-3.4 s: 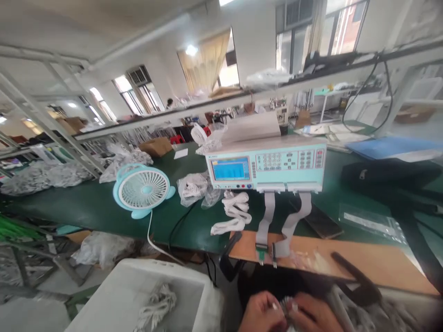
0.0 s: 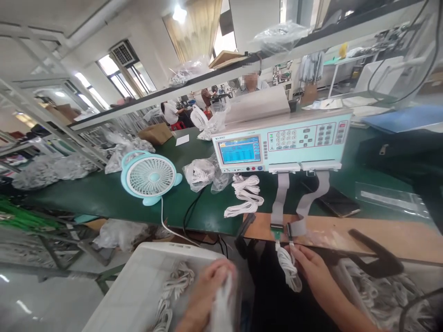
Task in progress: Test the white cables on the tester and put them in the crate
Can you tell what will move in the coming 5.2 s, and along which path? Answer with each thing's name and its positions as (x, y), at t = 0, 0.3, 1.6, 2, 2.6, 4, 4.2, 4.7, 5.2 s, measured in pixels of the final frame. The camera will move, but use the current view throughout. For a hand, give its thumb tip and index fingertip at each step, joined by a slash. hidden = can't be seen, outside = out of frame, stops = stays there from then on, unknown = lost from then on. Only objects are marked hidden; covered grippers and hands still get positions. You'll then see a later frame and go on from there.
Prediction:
coiled white cable: (289, 268) (293, 270) hidden hidden hidden (272, 311) (267, 308) (261, 295) (277, 299)
bunch of coiled white cables: (222, 302) (273, 295) hidden hidden hidden hidden hidden hidden hidden
coiled white cable: hidden hidden (305, 311) (298, 302) (320, 309) (297, 274) (298, 276) (293, 271) (295, 269)
left hand: (227, 264)/(232, 271) (281, 241)/(282, 256) unknown
right hand: (290, 247)/(285, 251) (291, 247)/(291, 259) (316, 304)/(307, 302) (315, 308)/(308, 304) (323, 289)/(319, 298) (290, 247)/(291, 256) (288, 250)/(288, 258) (288, 249)/(289, 262) (292, 248)/(289, 256)

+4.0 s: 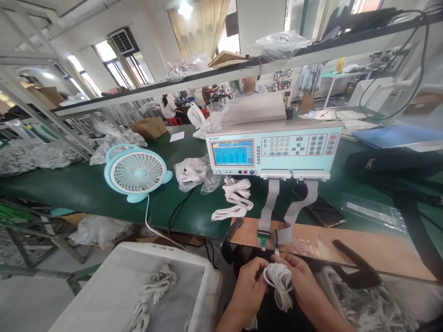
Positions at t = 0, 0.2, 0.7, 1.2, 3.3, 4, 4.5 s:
coiled white cable: (251, 322) (246, 319) (241, 305) (257, 309) hidden hidden hidden
coiled white cable: (280, 283) (279, 286) (275, 281) (278, 278) (289, 323) hidden hidden
left hand: (271, 268)/(274, 275) (270, 267)/(274, 277) (268, 264)/(272, 273) (264, 257)/(267, 268) (283, 264)/(284, 280) (297, 325)/(293, 314) (301, 325)/(307, 323)
right hand: (275, 256)/(275, 265) (272, 258)/(271, 266) (273, 257)/(273, 270) (276, 257)/(273, 264) (319, 318)/(317, 318) (310, 288)/(291, 282) (302, 287)/(288, 287)

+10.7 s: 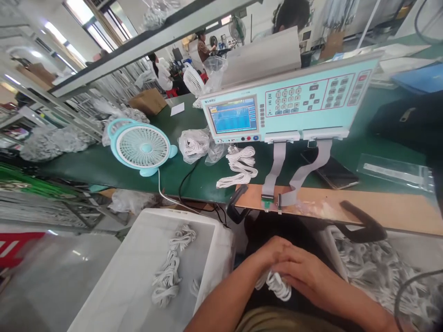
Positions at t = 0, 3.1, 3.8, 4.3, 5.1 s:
coiled white cable: (278, 285) hidden (264, 255) (260, 246) (263, 244)
coiled white cable: hidden (292, 255) (280, 234) stops
left hand: (297, 253)/(291, 256) (283, 241)/(287, 243) (272, 220)/(272, 222) (267, 215)/(267, 228) (268, 210)/(265, 223)
right hand: (283, 273)/(272, 270) (297, 238)/(294, 246) (280, 220)/(277, 221) (276, 219)/(276, 217) (276, 218)/(275, 218)

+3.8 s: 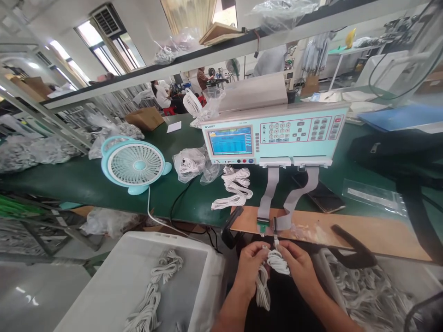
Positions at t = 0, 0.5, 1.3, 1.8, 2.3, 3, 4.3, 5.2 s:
coiled white cable: (262, 289) (258, 278) (261, 275) hidden hidden hidden hidden hidden
coiled white cable: (278, 262) (278, 260) (278, 258) (276, 256) (279, 313) hidden hidden hidden
coiled white cable: hidden hidden hidden hidden hidden (288, 309) (279, 271) (275, 267)
left hand: (269, 247)/(269, 248) (265, 241)/(264, 255) (266, 235)/(262, 250) unknown

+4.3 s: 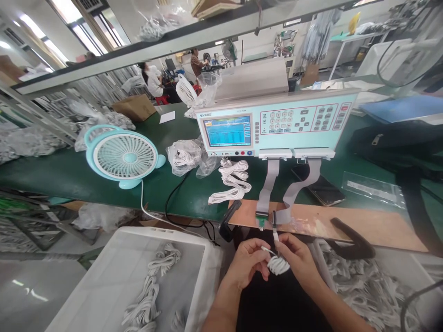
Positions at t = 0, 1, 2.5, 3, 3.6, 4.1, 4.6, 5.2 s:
coiled white cable: (278, 265) (275, 261) hidden hidden (271, 258) (273, 255) (285, 288) hidden
bunch of coiled white cables: hidden hidden outside (199, 299) (143, 308) (255, 278) (267, 312) (267, 314)
left hand: (268, 253)/(270, 249) (262, 233)/(267, 248) unknown

